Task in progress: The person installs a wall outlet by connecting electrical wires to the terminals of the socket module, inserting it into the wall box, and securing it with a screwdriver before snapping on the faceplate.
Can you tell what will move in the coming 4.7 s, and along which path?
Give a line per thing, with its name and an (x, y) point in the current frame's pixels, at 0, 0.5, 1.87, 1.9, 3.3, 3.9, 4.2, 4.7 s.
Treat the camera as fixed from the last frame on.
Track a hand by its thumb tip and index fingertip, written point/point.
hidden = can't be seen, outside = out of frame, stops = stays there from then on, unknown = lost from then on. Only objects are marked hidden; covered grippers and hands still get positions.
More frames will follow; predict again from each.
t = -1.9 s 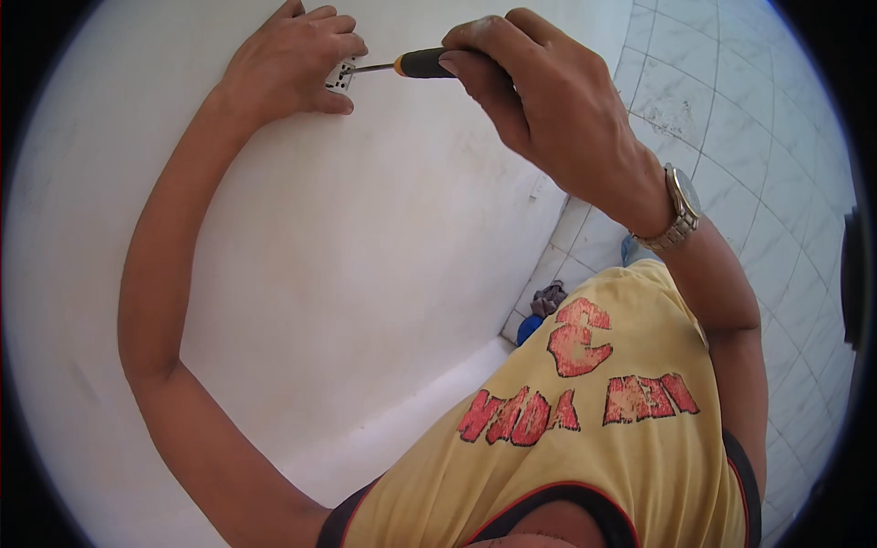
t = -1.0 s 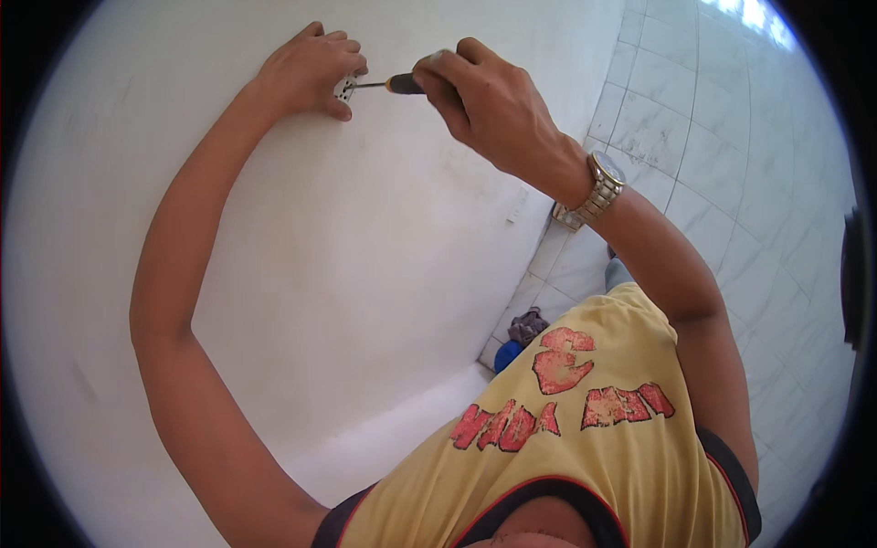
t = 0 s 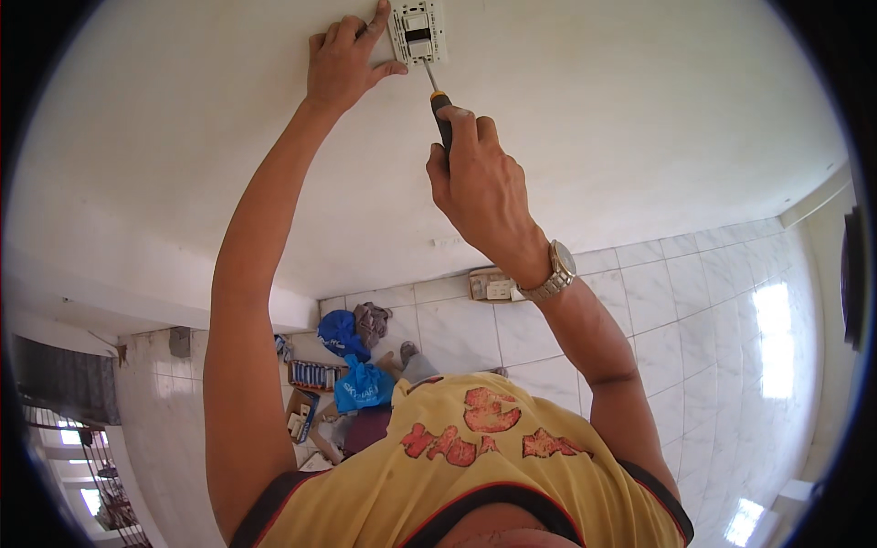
black and orange screwdriver: (441, 107) (430, 102) (541, 316) (539, 316) (495, 307) (410, 172) (410, 154) (413, 140)
small metal screw: hidden hidden hidden hidden (437, 218) (401, 40) (400, 34) (400, 17)
left hand: (399, 70)/(380, 10) (399, 62)/(380, 3) (370, 109)/(371, 118) (369, 159)/(374, 165) (424, 207)/(438, 201) (394, 36)/(408, 36) (393, 34)/(412, 36) (398, 23)/(411, 29)
right hand: (440, 149)/(454, 116) (441, 141)/(454, 116) (544, 340)/(544, 324) (542, 344)/(542, 324) (510, 343)/(520, 320) (421, 217)/(424, 201) (419, 202)/(425, 187) (423, 189)/(420, 170)

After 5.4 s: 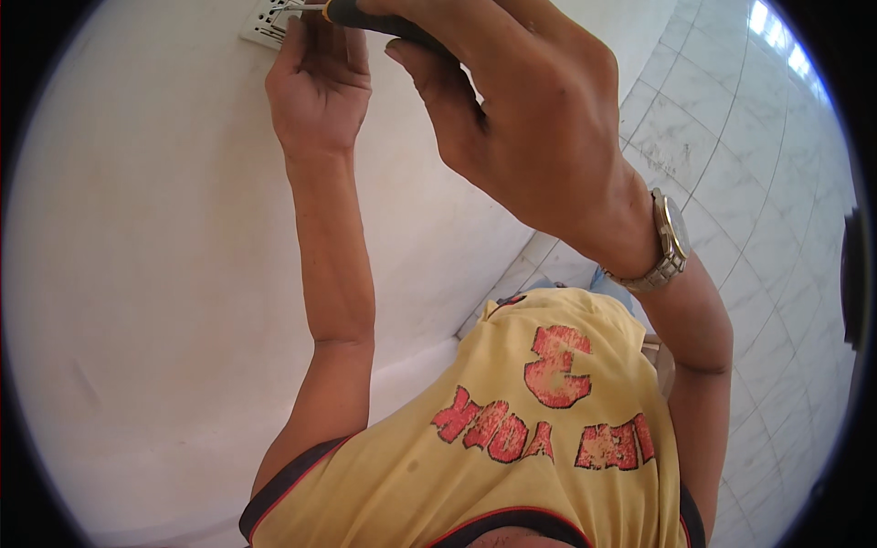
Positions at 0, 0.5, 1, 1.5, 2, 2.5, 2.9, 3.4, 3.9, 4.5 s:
black and orange screwdriver: (359, 12) outside outside (359, 0) outside outside outside outside (509, 4) (571, 144)
small metal screw: (279, 7) hidden hidden hidden hidden hidden hidden hidden hidden (411, 139)
left hand: (290, 21)/outside (290, 29)/(242, 18) (298, 28)/(255, 9) (297, 28)/(263, 6) (289, 28)/(264, 8) outside outside outside (309, 45)/(313, 27) (409, 141)/(423, 129)
right hand: (410, 28)/outside (395, 16)/outside (393, 25)/outside (399, 18)/outside (409, 25)/outside outside outside unknown

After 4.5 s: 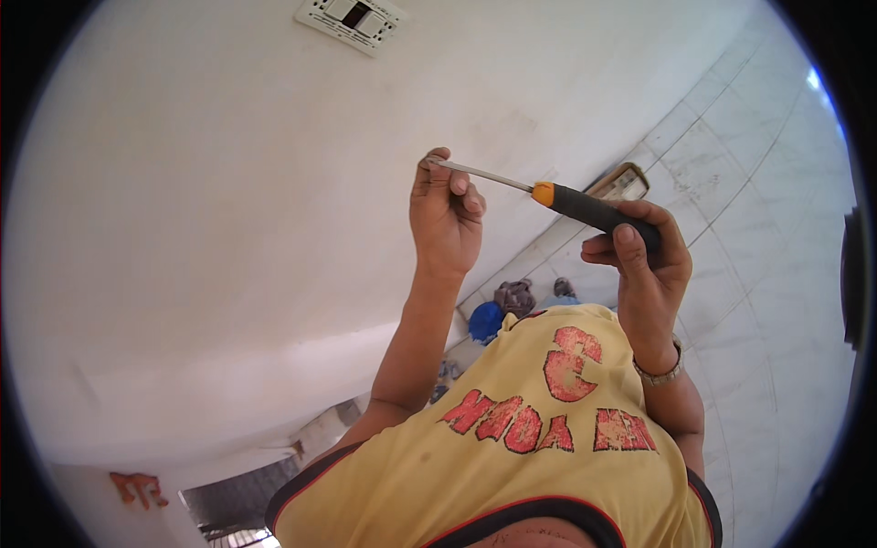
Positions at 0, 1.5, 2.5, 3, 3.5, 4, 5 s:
black and orange screwdriver: (565, 200) (616, 234) (576, 239) (607, 181) (607, 156) (482, 137) (422, 132)
small metal screw: (433, 162) (466, 167) (379, 101) (549, 124) hidden hidden hidden
left hand: (431, 164)/(445, 153) (447, 177)/(462, 162) (380, 109)/(418, 90) (400, 98)/(360, 54) (395, 99)/(374, 42) (363, 109)/(337, 67) (347, 104)/(324, 77)
right hand: (628, 224)/(621, 205) (662, 281)/(662, 260) (611, 284)/(638, 283) (615, 226)/(653, 232) (623, 226)/(660, 225) (530, 200)/(549, 189) (475, 194)/(481, 182)

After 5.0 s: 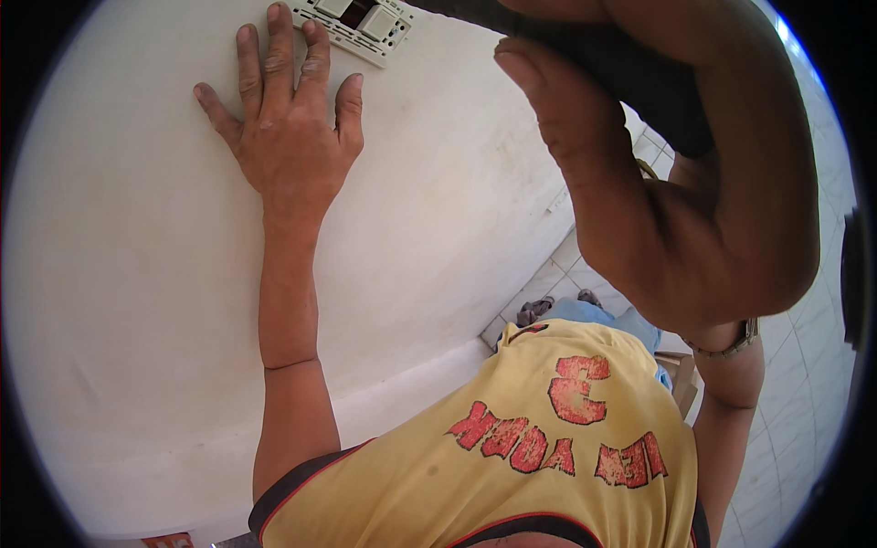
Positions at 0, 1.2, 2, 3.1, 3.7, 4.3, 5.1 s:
black and orange screwdriver: (500, 14) (503, 5) outside outside outside outside outside
small metal screw: hidden hidden hidden (239, 20) (249, 23) outside outside
right hand: (582, 113)/(612, 73) (527, 83)/(544, 28) outside outside outside (520, 33)/(458, 7) (545, 41)/(488, 4)

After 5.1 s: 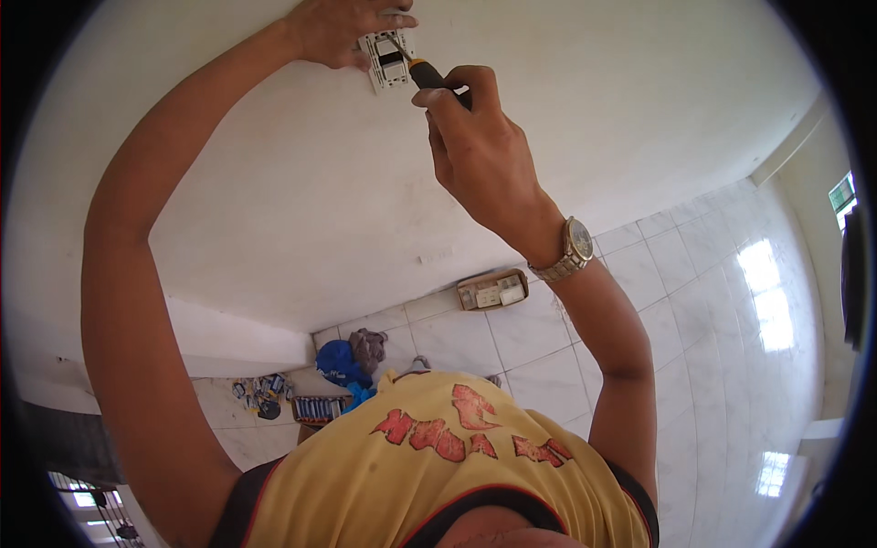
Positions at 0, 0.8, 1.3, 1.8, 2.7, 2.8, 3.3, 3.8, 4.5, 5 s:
black and orange screwdriver: (425, 75) (424, 63) (425, 71) (421, 69) (426, 70) (414, 73) (439, 58) (427, 63) (443, 67) (442, 66)
small metal screw: (386, 34) (370, 36) (370, 38) (369, 38) (366, 39) (355, 37) (363, 37) (360, 37) (370, 35) (372, 38)
right hand: (446, 131)/(432, 103) (449, 93)/(445, 64) (444, 96)/(448, 74) (458, 103)/(461, 79) (461, 102)/(450, 72) (455, 97)/(446, 73) (478, 71)/(479, 50) (463, 81)/(468, 53) (483, 86)/(486, 67) (477, 86)/(479, 61)

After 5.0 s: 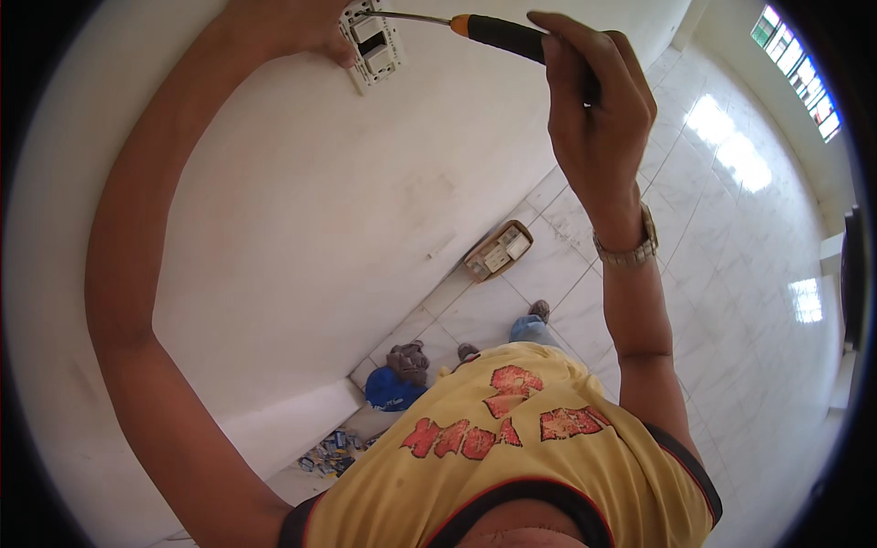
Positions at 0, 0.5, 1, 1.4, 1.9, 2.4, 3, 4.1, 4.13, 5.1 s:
small metal screw: (364, 14) (368, 13) (376, 8) (385, 10) (390, 10) (392, 12) (383, 12) (378, 8) (376, 10) (368, 6)
right hand: (544, 48)/(539, 18) (555, 53)/(547, 18) (556, 48)/(553, 25) (548, 35)/(562, 11) (534, 49)/(530, 22) (545, 58)/(546, 26) (525, 48)/(540, 5) (534, 51)/(529, 19) (534, 50)/(528, 17) (524, 52)/(530, 24)

